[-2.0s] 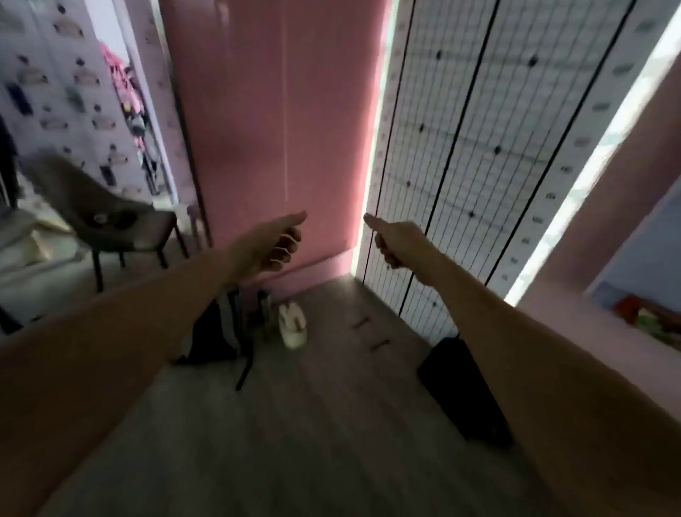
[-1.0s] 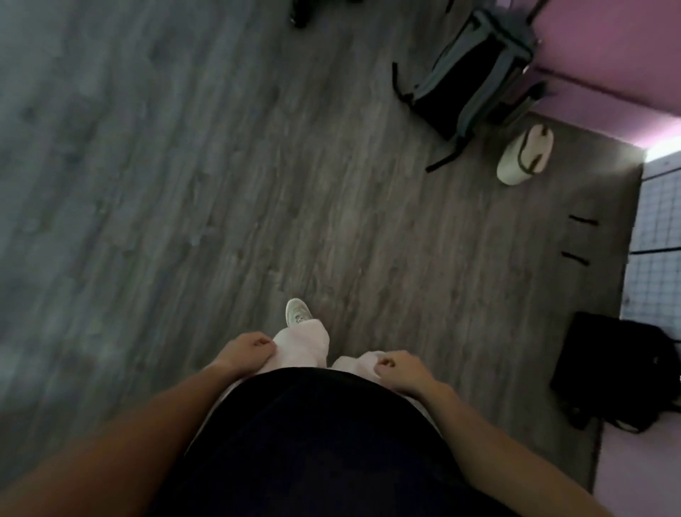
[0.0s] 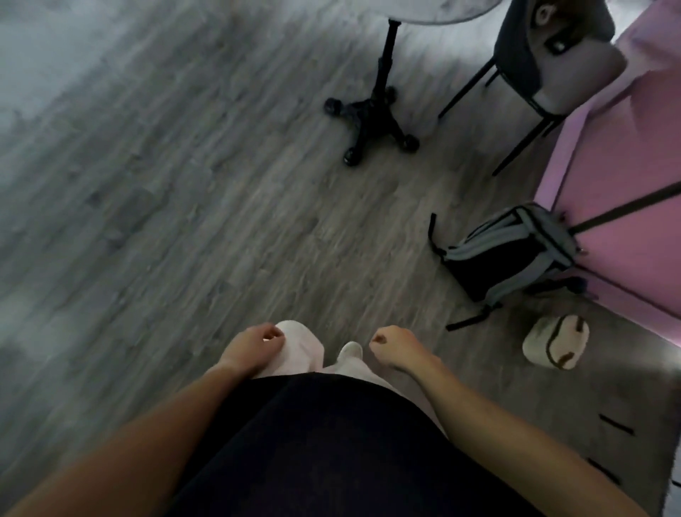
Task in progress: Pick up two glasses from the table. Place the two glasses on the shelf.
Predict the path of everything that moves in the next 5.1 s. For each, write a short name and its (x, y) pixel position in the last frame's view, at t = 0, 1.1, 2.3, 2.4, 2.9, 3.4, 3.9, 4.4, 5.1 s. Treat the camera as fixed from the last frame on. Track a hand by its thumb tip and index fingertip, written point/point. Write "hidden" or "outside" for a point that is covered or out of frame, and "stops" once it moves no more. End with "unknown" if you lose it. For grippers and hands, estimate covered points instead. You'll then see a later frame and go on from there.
left hand: (282, 339)/(283, 340) (318, 136)/(317, 148) outside outside outside outside outside outside outside
right hand: (374, 347)/(375, 357) (396, 136)/(392, 147) outside outside outside outside outside outside outside

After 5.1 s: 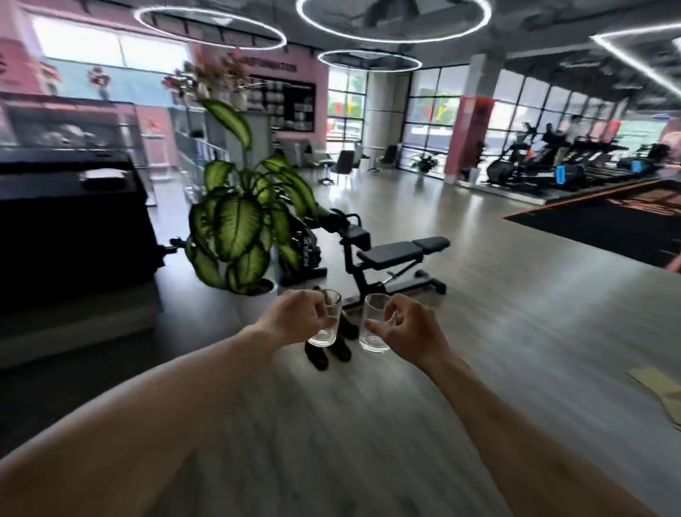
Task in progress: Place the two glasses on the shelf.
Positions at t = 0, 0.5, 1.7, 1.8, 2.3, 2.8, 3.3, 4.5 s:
clear drinking glass: (325, 318) (221, 255) (124, 202) (116, 201) (63, 189) (4, 179) outside outside
clear drinking glass: (377, 323) (256, 252) (151, 199) (141, 198) (93, 184) (35, 177) outside outside
left hand: (338, 321)/(322, 319) (231, 253)/(218, 254) (132, 203)/(124, 203) (124, 202)/(116, 203) (71, 190)/(63, 190) (13, 182)/(6, 183) outside outside
right hand: (365, 324)/(387, 322) (247, 253)/(263, 250) (145, 202)/(155, 199) (135, 200)/(146, 197) (87, 187)/(98, 184) (30, 181)/(41, 177) outside outside

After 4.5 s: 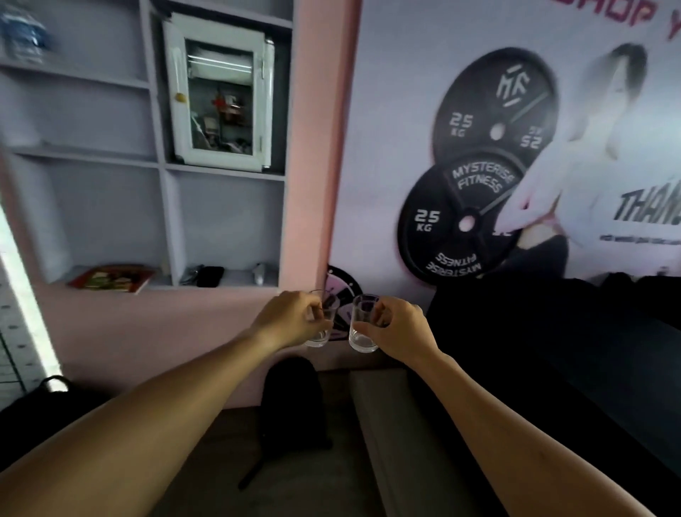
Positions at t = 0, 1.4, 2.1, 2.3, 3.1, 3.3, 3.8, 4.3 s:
clear drinking glass: (320, 318) (98, 141) (59, 116) (58, 118) (49, 116) (47, 114) (47, 114) hidden
clear drinking glass: (365, 324) (120, 143) (86, 125) (83, 126) (68, 122) (68, 121) (68, 121) hidden
left hand: (333, 324)/(318, 324) (115, 155)/(105, 156) (62, 126)/(48, 118) (60, 127)/(46, 116) (38, 131)/(39, 124) (39, 136)/(40, 129) (16, 143)/(20, 139) outside
right hand: (354, 325)/(377, 325) (117, 152)/(133, 151) (80, 131)/(89, 131) (74, 130)/(83, 127) (74, 134)/(72, 134) (76, 134)/(72, 135) (34, 135)/(31, 132) outside

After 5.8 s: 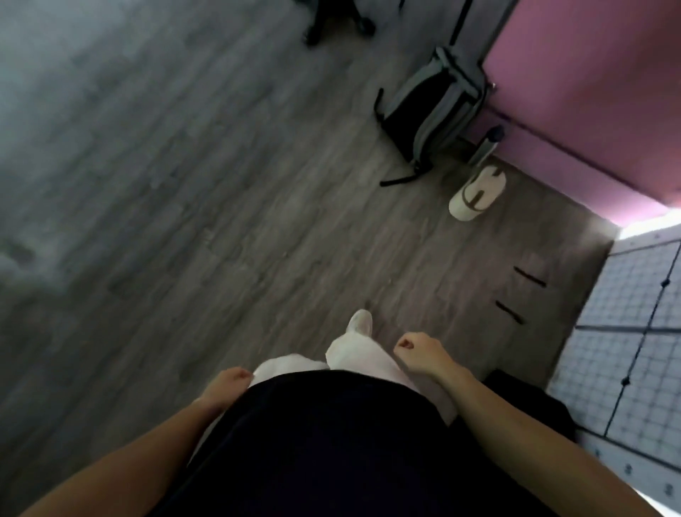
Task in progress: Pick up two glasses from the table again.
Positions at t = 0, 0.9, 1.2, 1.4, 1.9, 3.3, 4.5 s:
left hand: (251, 377)/(251, 387) (245, 160)/(248, 161) (237, 123)/(242, 125) (240, 104)/(244, 109) outside outside outside
right hand: (399, 349)/(395, 358) (366, 156)/(366, 169) (322, 106)/(321, 117) (324, 78)/(321, 86) outside outside outside

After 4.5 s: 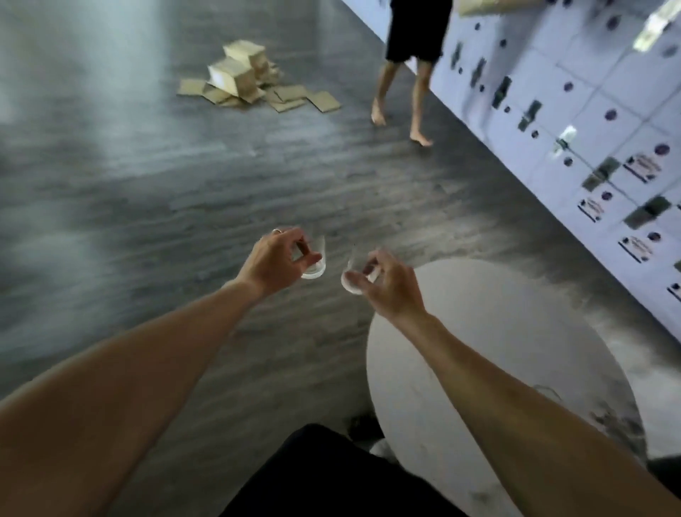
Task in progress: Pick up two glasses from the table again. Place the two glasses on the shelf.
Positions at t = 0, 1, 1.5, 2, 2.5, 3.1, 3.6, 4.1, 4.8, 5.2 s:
clear drinking glass: (312, 255) outside hidden hidden hidden hidden hidden hidden hidden hidden
clear drinking glass: (360, 271) outside hidden hidden hidden hidden hidden hidden hidden hidden
left hand: (318, 258)/(304, 249) outside unknown
right hand: (346, 275)/(364, 274) outside unknown

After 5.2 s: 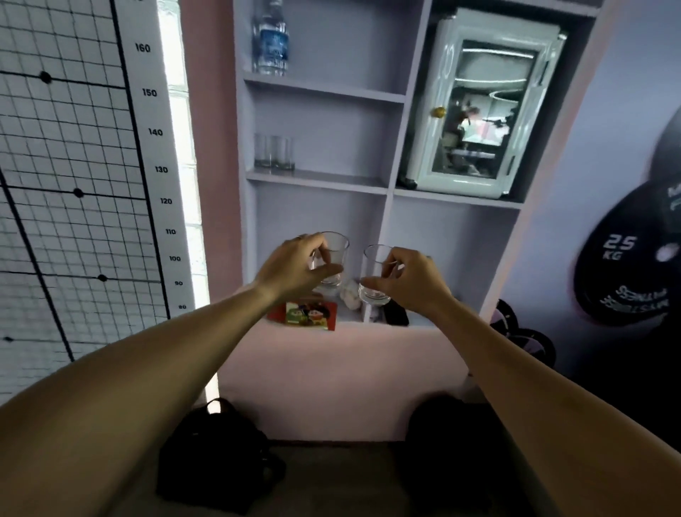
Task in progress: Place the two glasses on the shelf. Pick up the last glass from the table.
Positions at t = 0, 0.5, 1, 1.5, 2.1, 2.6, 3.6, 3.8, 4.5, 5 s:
clear drinking glass: (331, 260) (273, 173) (271, 154) (272, 158) (267, 155) (266, 156) hidden hidden hidden hidden
clear drinking glass: (377, 274) (311, 177) (300, 156) (299, 160) (291, 161) (286, 160) hidden hidden hidden hidden
left hand: (342, 267)/(327, 261) (282, 177)/(271, 175) (280, 158)/(270, 154) (280, 155)/(270, 147) (273, 157)/(262, 135) (263, 166)/(265, 156) outside outside outside outside
right hand: (360, 283)/(384, 279) (299, 183)/(318, 182) (290, 161)/(305, 160) (286, 160)/(301, 151) (286, 160)/(300, 162) (288, 167)/(295, 169) (269, 428)/(272, 430) (278, 506)/(285, 511) outside outside

